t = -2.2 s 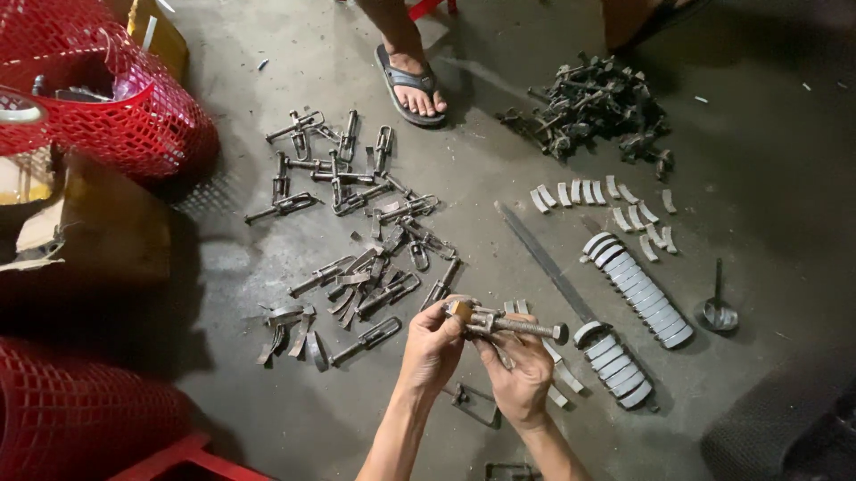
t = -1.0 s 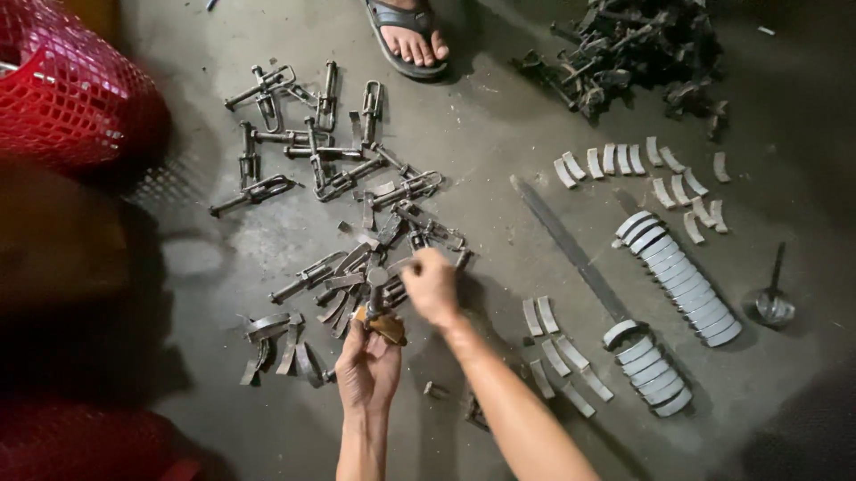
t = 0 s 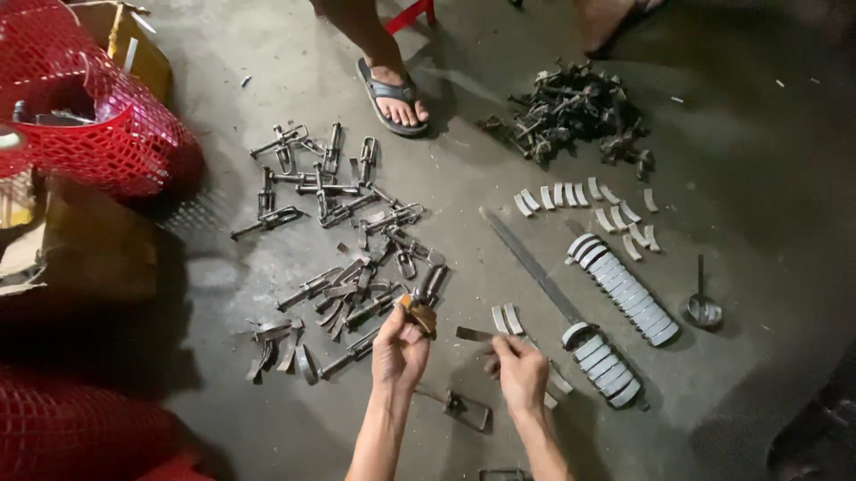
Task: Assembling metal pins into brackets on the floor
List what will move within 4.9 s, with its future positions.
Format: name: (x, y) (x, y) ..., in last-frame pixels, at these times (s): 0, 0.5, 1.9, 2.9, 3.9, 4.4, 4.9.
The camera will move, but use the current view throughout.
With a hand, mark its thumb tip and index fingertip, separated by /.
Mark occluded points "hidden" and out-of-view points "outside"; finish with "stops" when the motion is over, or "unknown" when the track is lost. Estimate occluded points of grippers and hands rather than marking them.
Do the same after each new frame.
metal screw clamp with curved shoe: (424, 299) (429, 296) (460, 307) (452, 307) (459, 307) (477, 317) (470, 314)
curved dark metal strip: (475, 334) (507, 323) (439, 303) (430, 301) (434, 295) hidden hidden
left hand: (397, 308)/(404, 302) (403, 305)/(411, 306) (430, 315)/(439, 312) (425, 311)/(430, 310) (445, 308)/(441, 295) (478, 329)/(472, 294) (455, 327)/(460, 284)
right hand: (496, 342)/(492, 335) (496, 329)/(499, 321) (456, 334)/(458, 319) (441, 304)/(447, 293) (500, 310)/(512, 322) (513, 321)/(518, 351) (497, 334)/(509, 345)

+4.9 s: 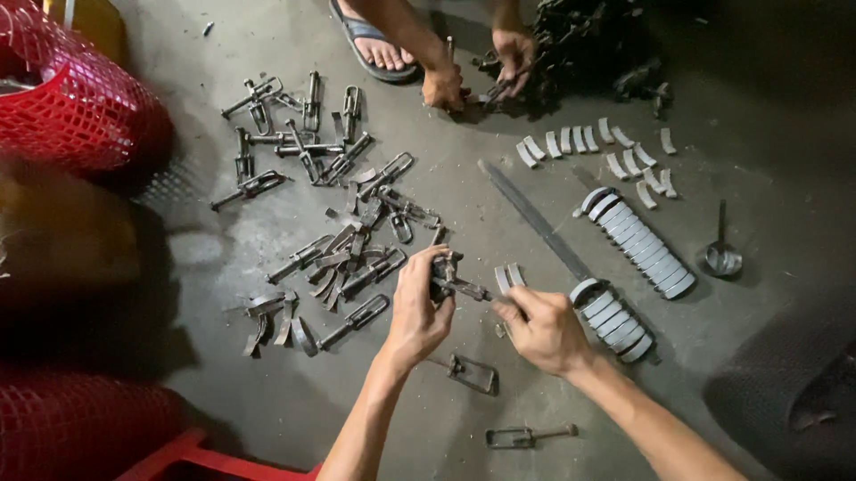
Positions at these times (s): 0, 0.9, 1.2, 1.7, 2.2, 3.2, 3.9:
metal screw clamp with curved shoe: (463, 286) (480, 294) (482, 285) (434, 279) (396, 297) (439, 270) (418, 260)
metal loop bracket with bolt: (524, 436) (524, 436) (524, 436) (524, 436) (517, 403) (485, 309) (479, 304)
left hand: (448, 301)/(449, 256) (387, 276)/(378, 254) (407, 288)/(396, 289) (431, 288)/(414, 261) (417, 293)/(405, 289) (449, 293)/(447, 265) (426, 261)/(405, 248)
right hand: (492, 306)/(505, 315) (504, 308)/(500, 343) (505, 308)/(496, 334) (487, 287)/(462, 300) (512, 404)/(513, 396) (481, 326)/(462, 311) (471, 275)/(462, 260)

